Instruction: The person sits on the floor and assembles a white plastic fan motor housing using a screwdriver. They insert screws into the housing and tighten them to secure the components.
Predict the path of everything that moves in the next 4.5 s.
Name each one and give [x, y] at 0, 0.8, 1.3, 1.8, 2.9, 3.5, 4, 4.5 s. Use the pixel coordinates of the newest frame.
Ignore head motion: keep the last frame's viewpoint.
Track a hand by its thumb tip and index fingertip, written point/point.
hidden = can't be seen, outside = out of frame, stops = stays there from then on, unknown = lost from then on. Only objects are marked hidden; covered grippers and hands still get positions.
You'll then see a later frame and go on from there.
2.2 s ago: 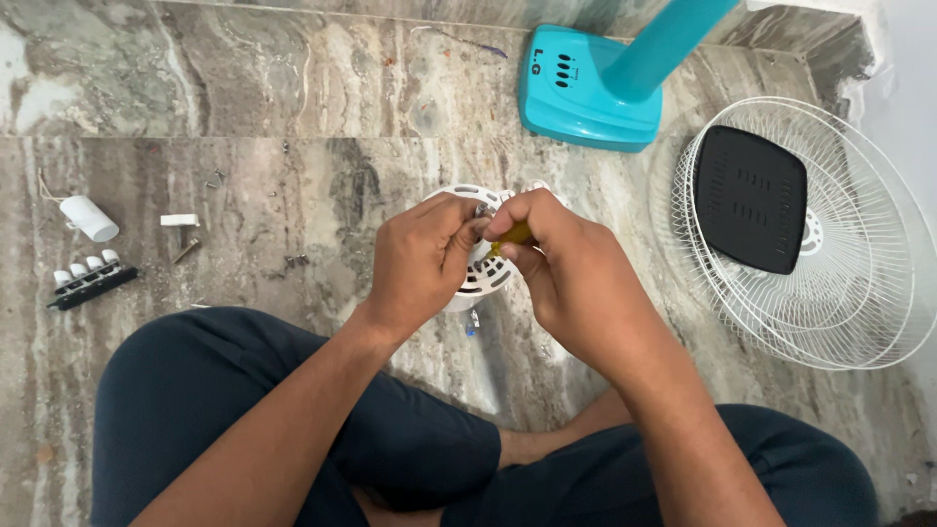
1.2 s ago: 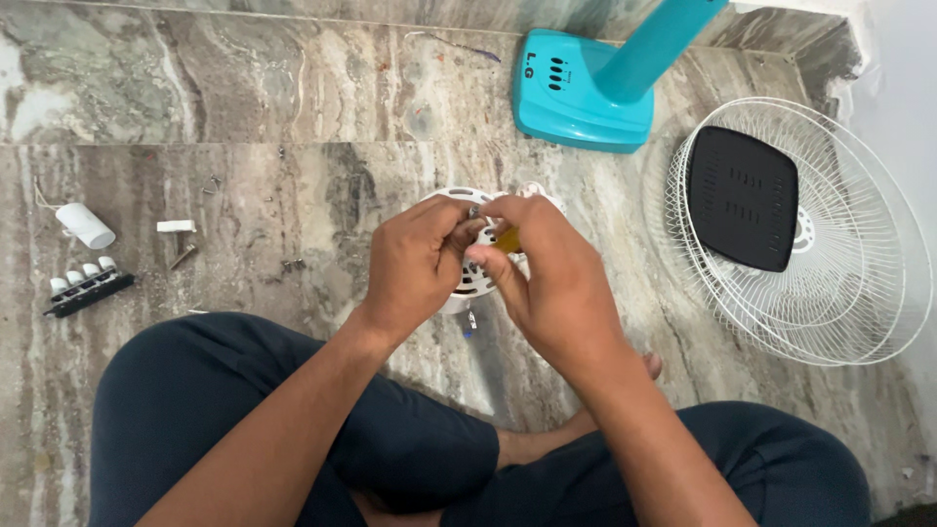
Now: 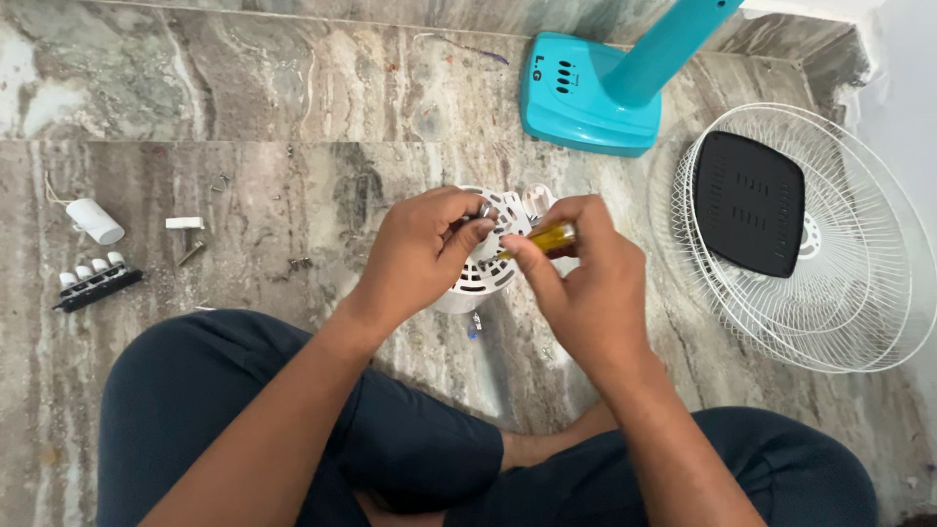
white plastic fan motor housing: [477, 252] [455, 250] [455, 250] [455, 250] [486, 246] [493, 255] stops
yellow-handled screwdriver: [542, 242] [509, 246] [337, 247] [332, 257] [585, 227] [567, 251] [559, 270] [552, 275]
small metal screw: hidden hidden [310, 264] [306, 267] [536, 216] [520, 258] [513, 266] hidden
left hand: [488, 228]/[481, 217] [283, 195]/[286, 191] [252, 218]/[264, 216] [266, 205]/[270, 203] [490, 211]/[477, 201] [508, 244]/[490, 232] [517, 231]/[509, 231] [518, 231]/[514, 230]
right hand: [505, 242]/[548, 222] [463, 256]/[470, 244] [319, 258]/[318, 246] [314, 272]/[324, 261] [547, 224]/[548, 213] [530, 263]/[528, 259] [532, 277]/[527, 263] [526, 285]/[515, 266]

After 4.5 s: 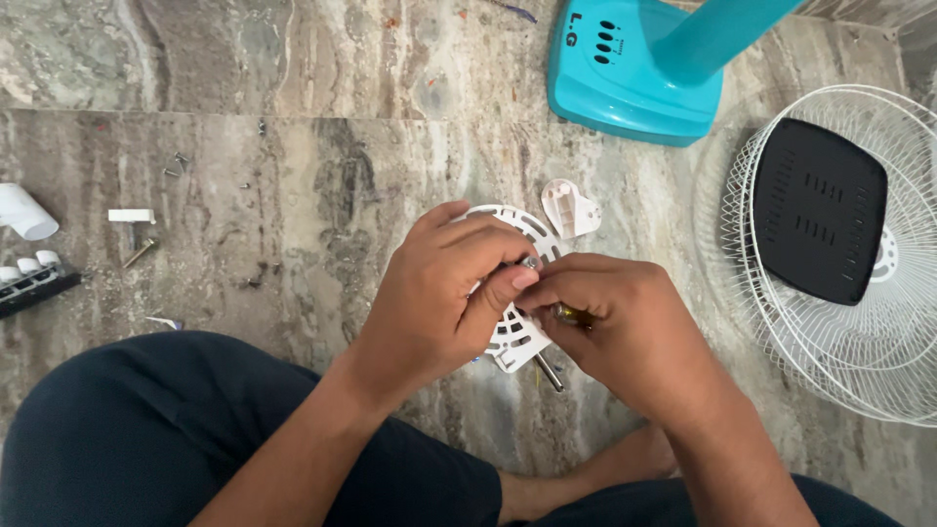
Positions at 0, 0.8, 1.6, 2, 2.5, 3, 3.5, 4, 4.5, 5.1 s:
yellow-handled screwdriver: [572, 315] [576, 327] [567, 316] [571, 318] [568, 314] [571, 319] [566, 322] [598, 293] [581, 306] [608, 329]
left hand: [534, 269]/[527, 265] [521, 271]/[526, 269] [526, 274]/[530, 275] [537, 283]/[538, 277] [536, 288]/[538, 282] [537, 286]/[536, 284] [542, 289]/[542, 286] [532, 287]/[533, 281] [535, 283]/[534, 284] [518, 259]/[519, 250]
right hand: [538, 324]/[526, 300] [542, 340]/[529, 320] [534, 331]/[514, 307] [546, 336]/[533, 315] [546, 339]/[551, 314] [540, 337]/[539, 315] [539, 348]/[537, 323] [552, 307]/[549, 301] [535, 319]/[537, 315] [576, 350]/[553, 351]

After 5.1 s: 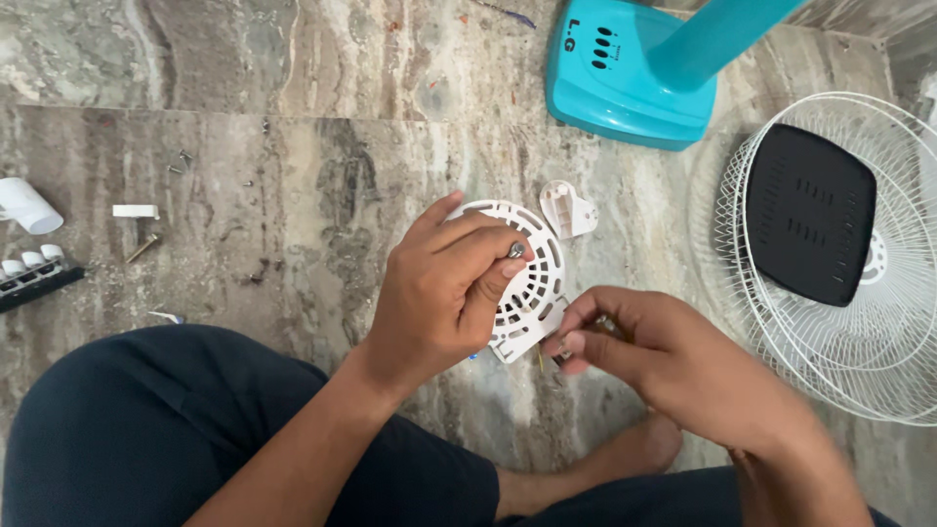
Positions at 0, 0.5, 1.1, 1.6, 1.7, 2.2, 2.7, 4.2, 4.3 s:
yellow-handled screwdriver: [605, 325] [603, 329] [603, 332] [594, 289] [569, 291] [555, 294] [564, 293] [662, 264] [656, 285]
left hand: [518, 255]/[519, 247] [521, 253]/[517, 253] [526, 256]/[524, 255] [528, 261]/[529, 260] [528, 261]/[526, 260] [532, 262]/[532, 258] [544, 272]/[540, 267] [534, 259]/[534, 249] [531, 259]/[532, 253]
right hand: [574, 346]/[551, 347] [563, 347]/[545, 350] [561, 345]/[557, 353] [543, 298]/[541, 299] [521, 300]/[523, 300] [527, 308]/[543, 299] [530, 309]/[546, 308] [613, 255]/[602, 247] [685, 224]/[658, 247]

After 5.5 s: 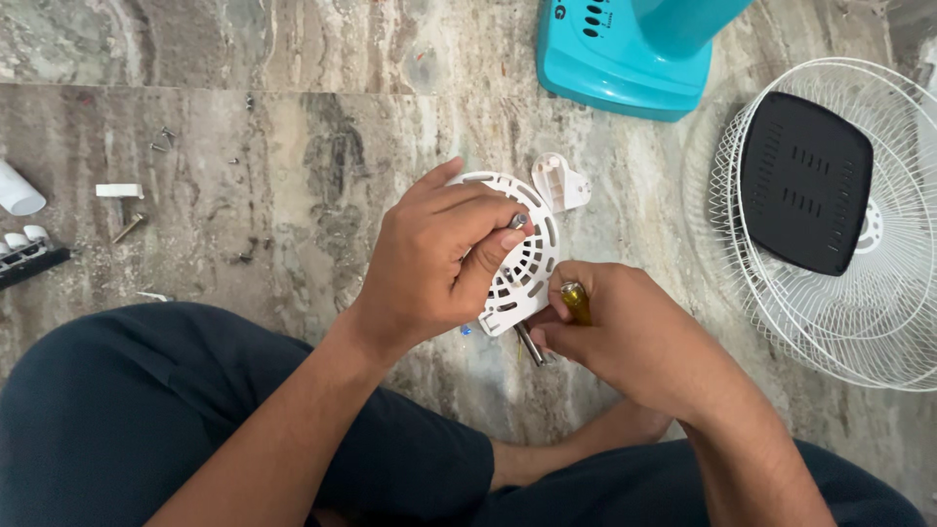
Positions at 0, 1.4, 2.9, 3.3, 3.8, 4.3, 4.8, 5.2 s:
yellow-handled screwdriver: [575, 300] [555, 260] [593, 261] [584, 258] [580, 256] [564, 251] stops
right hand: [531, 334]/[568, 326] [519, 272]/[546, 284] [569, 245]/[588, 245] [543, 252]/[566, 248] [539, 253]/[559, 242] [563, 254]/[568, 191] [572, 250]/[597, 203] [588, 257]/[604, 228]

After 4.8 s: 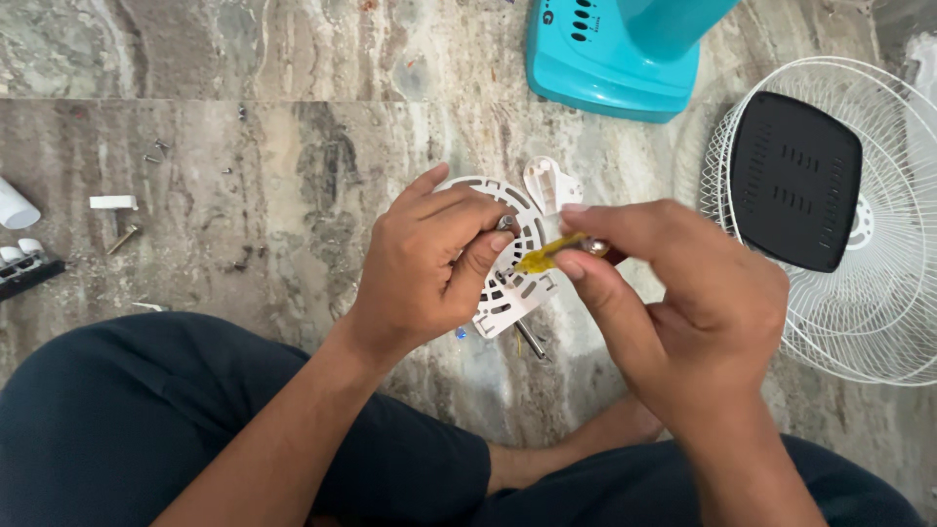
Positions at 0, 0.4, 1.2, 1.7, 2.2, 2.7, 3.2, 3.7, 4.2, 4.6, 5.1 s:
right hand: [559, 255]/[581, 209] [574, 261]/[588, 233] [552, 256]/[583, 211] [542, 253]/[576, 196] [539, 255]/[565, 194] [548, 241]/[574, 201] [557, 278]/[539, 206] [503, 280]/[513, 243] [524, 285]/[536, 250] [524, 290]/[526, 223] [498, 263]/[524, 199]

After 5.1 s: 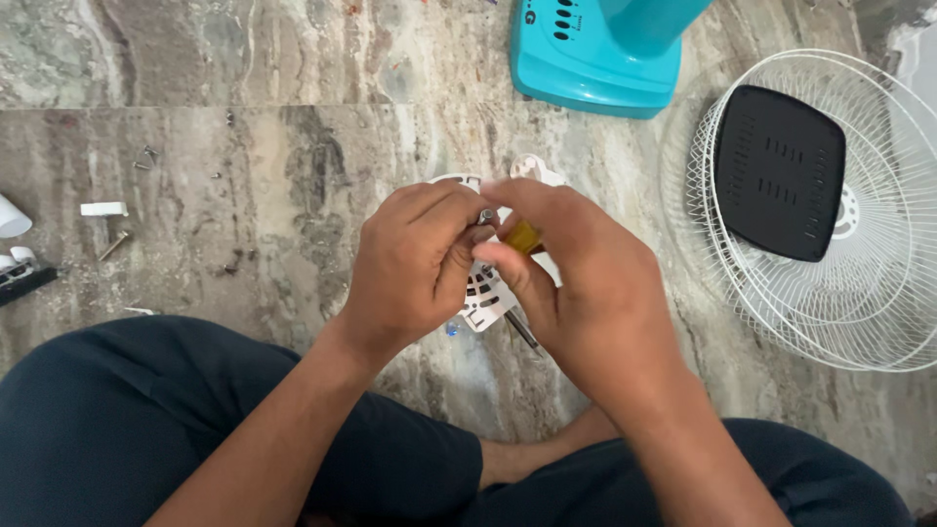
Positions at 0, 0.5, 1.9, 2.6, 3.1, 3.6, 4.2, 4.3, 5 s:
yellow-handled screwdriver: [520, 237] [529, 247] [532, 248] [527, 248] [517, 256] [541, 240] [522, 257] [526, 251] [529, 243]
right hand: [478, 255]/[501, 192] [496, 270]/[531, 230] [513, 264]/[524, 230] [508, 257]/[518, 228] [481, 271]/[490, 232] [507, 250]/[530, 228] [514, 271]/[493, 240] [515, 254]/[508, 231] [490, 248]/[521, 228]

